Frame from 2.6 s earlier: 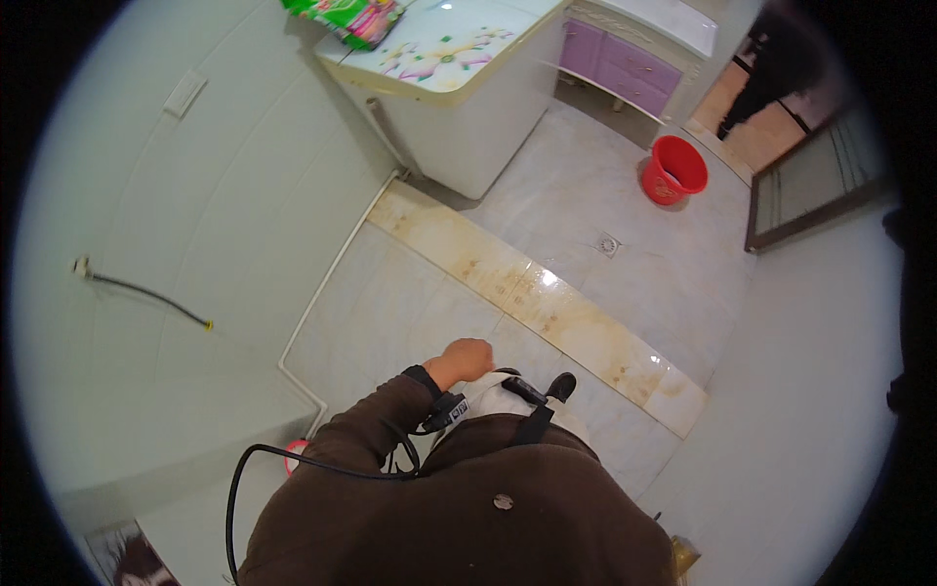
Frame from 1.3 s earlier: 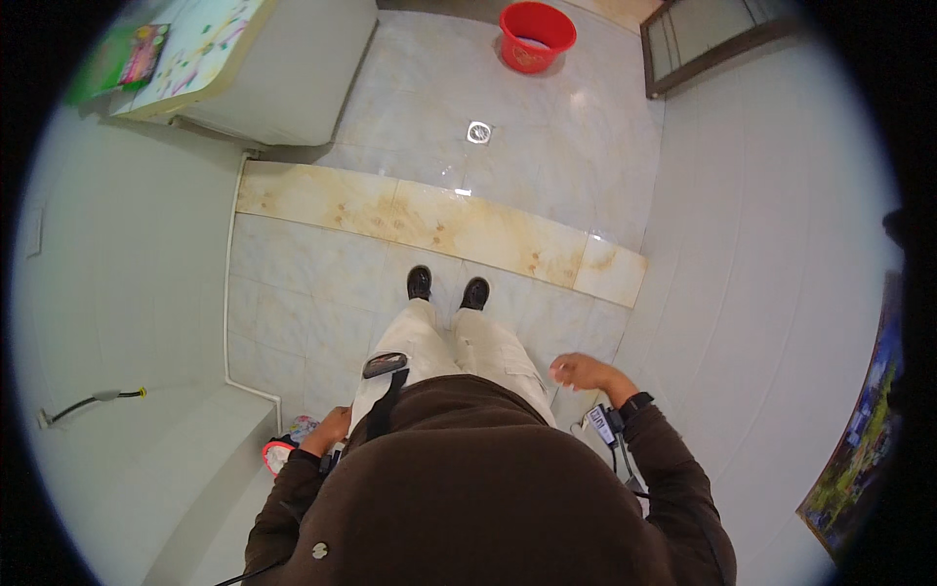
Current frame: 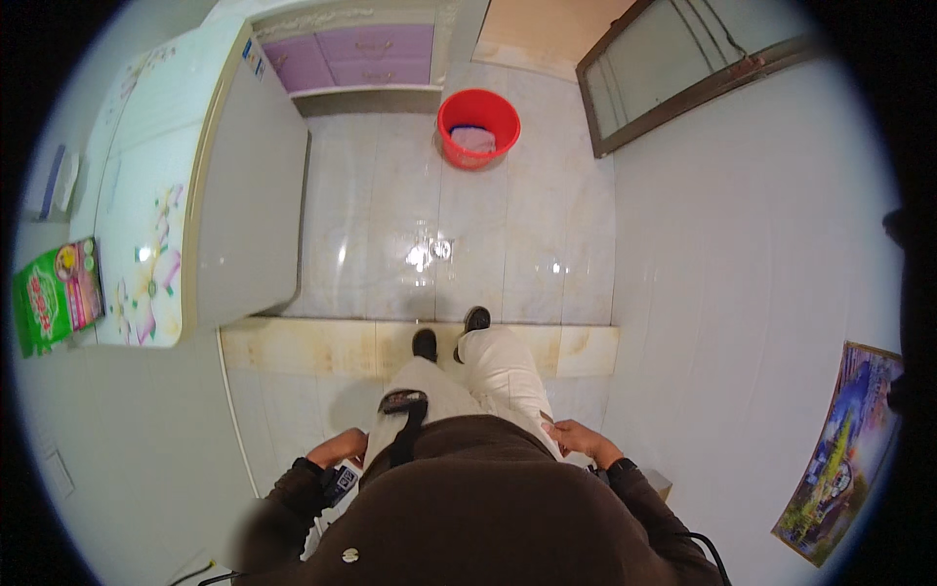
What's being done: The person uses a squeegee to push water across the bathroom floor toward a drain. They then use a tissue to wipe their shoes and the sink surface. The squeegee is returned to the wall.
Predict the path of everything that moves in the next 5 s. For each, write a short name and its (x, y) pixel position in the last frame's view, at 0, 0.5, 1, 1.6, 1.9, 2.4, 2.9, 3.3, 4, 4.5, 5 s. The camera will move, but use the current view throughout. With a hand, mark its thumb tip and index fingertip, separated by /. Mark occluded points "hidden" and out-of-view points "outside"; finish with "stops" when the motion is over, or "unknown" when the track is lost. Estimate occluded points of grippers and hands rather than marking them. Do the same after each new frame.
white paper tissue: (69, 179) (69, 179) (69, 179) (82, 171) (94, 163) (244, 205) (306, 247) (351, 322) (417, 352) (391, 354) (397, 362)
left hand: (374, 450)/(377, 452) (387, 331)/(385, 350) (121, 203)/(124, 216) (87, 172)/(93, 181) (122, 156)/(131, 165) (261, 201)/(265, 206) (345, 235)/(353, 239) (381, 233)/(379, 234) (339, 296)/(341, 289) (328, 299)/(328, 291) (329, 302)/(326, 294)
right hand: (543, 426)/(549, 445) (542, 295)/(554, 306) (462, 169)/(470, 177) (401, 132)/(399, 125) (242, 79)/(251, 77) (261, 184)/(253, 199) (313, 238)/(310, 246) (353, 315)/(349, 316) (415, 344)/(415, 348) (388, 341)/(387, 348) (394, 351)/(395, 356)

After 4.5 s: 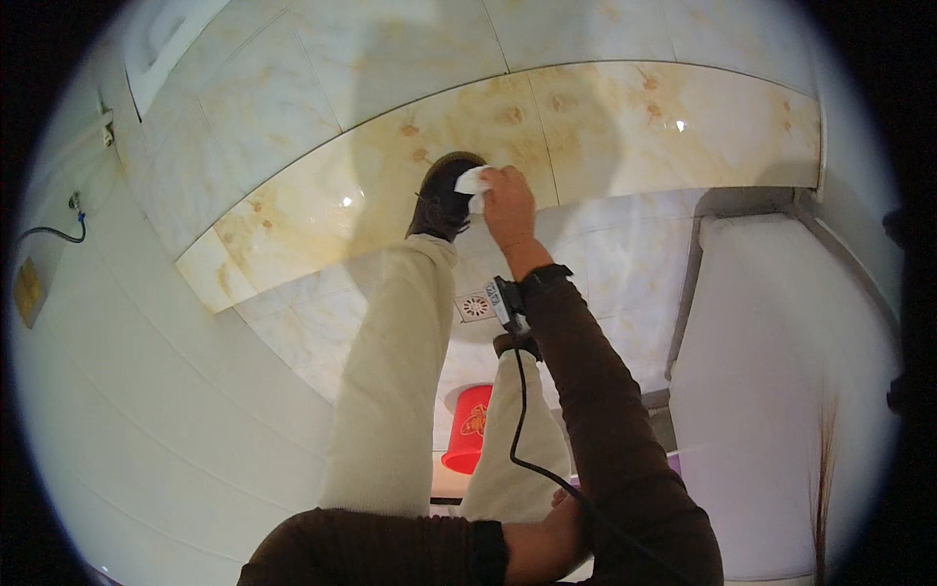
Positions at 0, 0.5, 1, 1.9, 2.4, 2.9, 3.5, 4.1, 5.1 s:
white paper tissue: (471, 182) (451, 156) (418, 182) (472, 156) (457, 277) (444, 197) (538, 263) (602, 408) (482, 137)
left hand: (612, 550)/(615, 542) (614, 545)/(621, 534) (588, 550)/(596, 536) (591, 527)/(603, 510) (547, 539)/(562, 521) (565, 526)/(579, 508) (528, 537)/(542, 532) (541, 574)/(537, 564) outside
right hand: (490, 193)/(487, 179) (470, 163)/(464, 152) (422, 194)/(420, 189) (491, 169)/(482, 155) (452, 280)/(456, 264) (448, 205)/(445, 198) (541, 257)/(527, 232) (606, 398)/(605, 383) (515, 134)/(510, 128)

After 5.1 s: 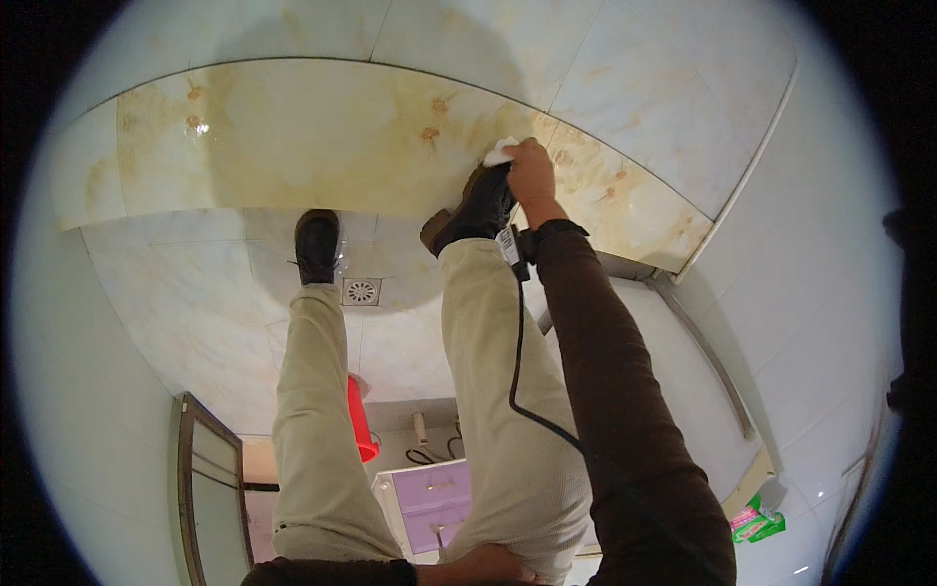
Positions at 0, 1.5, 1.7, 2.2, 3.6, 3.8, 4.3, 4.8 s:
white paper tissue: (499, 152) (496, 172) (504, 185) (486, 196) (481, 190) (521, 186) (514, 189) (539, 170)
left hand: outside outside outside outside outside outside outside/(484, 585) (505, 581)/(490, 577)
right hand: (512, 160)/(508, 152) (525, 192)/(521, 180) (512, 196)/(506, 183) (497, 202)/(494, 197) (489, 198)/(497, 197) (513, 195)/(523, 196) (511, 193)/(518, 195) (541, 161)/(531, 155)

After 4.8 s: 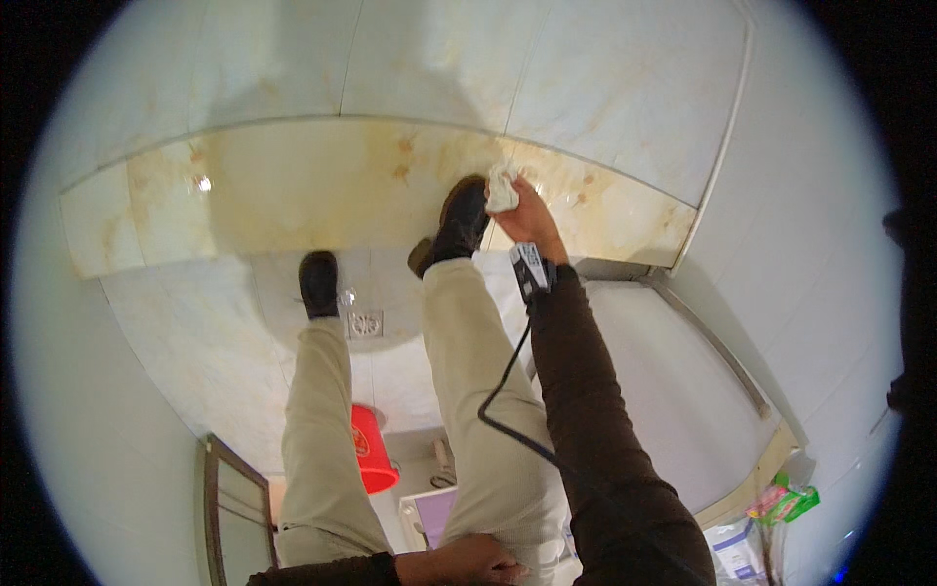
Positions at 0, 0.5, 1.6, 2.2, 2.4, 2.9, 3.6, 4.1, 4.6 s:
white paper tissue: (501, 189) (542, 220) hidden hidden hidden hidden hidden hidden hidden
left hand: (512, 578)/(500, 576) (515, 542)/(487, 540) unknown
right hand: (501, 181)/(491, 177) (549, 219)/(526, 208) unknown

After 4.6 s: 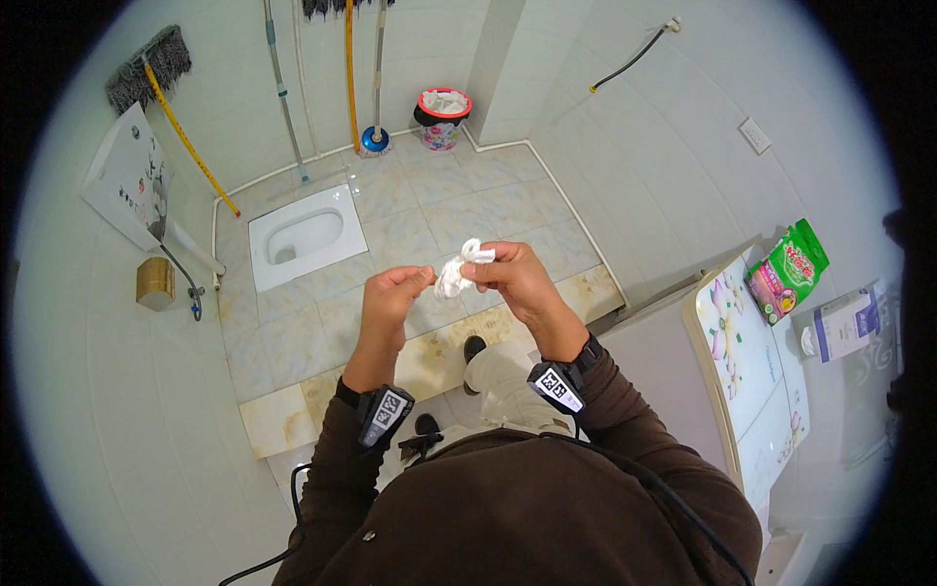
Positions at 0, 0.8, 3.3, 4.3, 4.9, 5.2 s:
left hand: (430, 271)/(436, 280) (442, 285)/(449, 289) (452, 322)/(433, 333) (525, 437)/(521, 433) (724, 381)/(723, 374) (796, 327)/(785, 304)
right hand: (464, 265)/(463, 263) (463, 283)/(461, 283) (561, 346)/(559, 356) (598, 536)/(598, 529) (589, 534)/(584, 527) (615, 511)/(605, 509)

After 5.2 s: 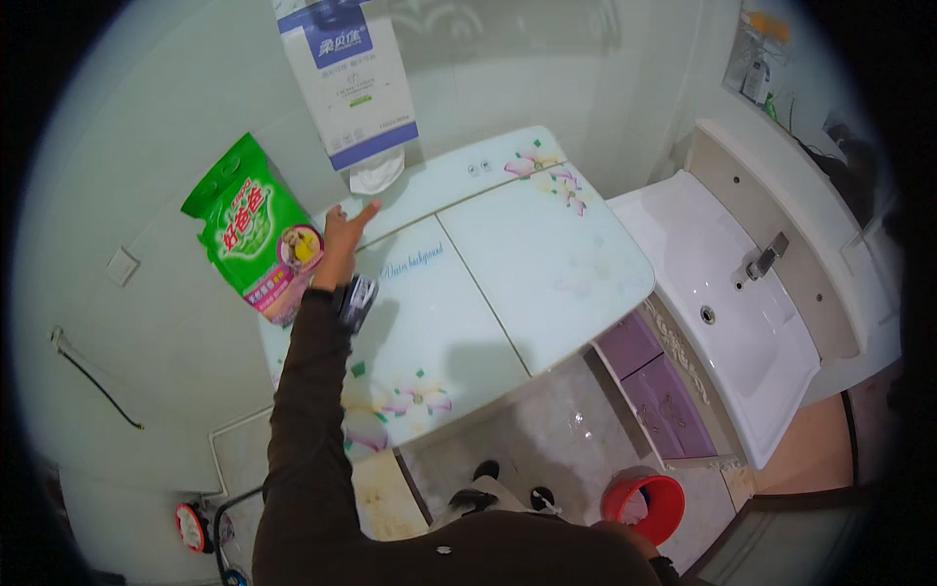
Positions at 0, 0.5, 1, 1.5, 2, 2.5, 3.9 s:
white paper tissue: (376, 174) (404, 212) (509, 377) (573, 407) (582, 442) (592, 482) (595, 517)
white paper tissue: hidden hidden (379, 178) (379, 178) (441, 218) (608, 444) (617, 512)
left hand: (374, 203)/(342, 209) (410, 235)/(406, 233) (502, 414)/(500, 397) (370, 194)/(330, 190) (445, 249)/(437, 252) (572, 478)/(576, 457) (589, 492)/(605, 497)
right hand: (594, 537)/(591, 530) (596, 511)/(599, 507) (550, 379)/(536, 363) (591, 417)/(590, 399) (601, 447)/(600, 436) (620, 456)/(605, 443) (639, 531)/(642, 517)

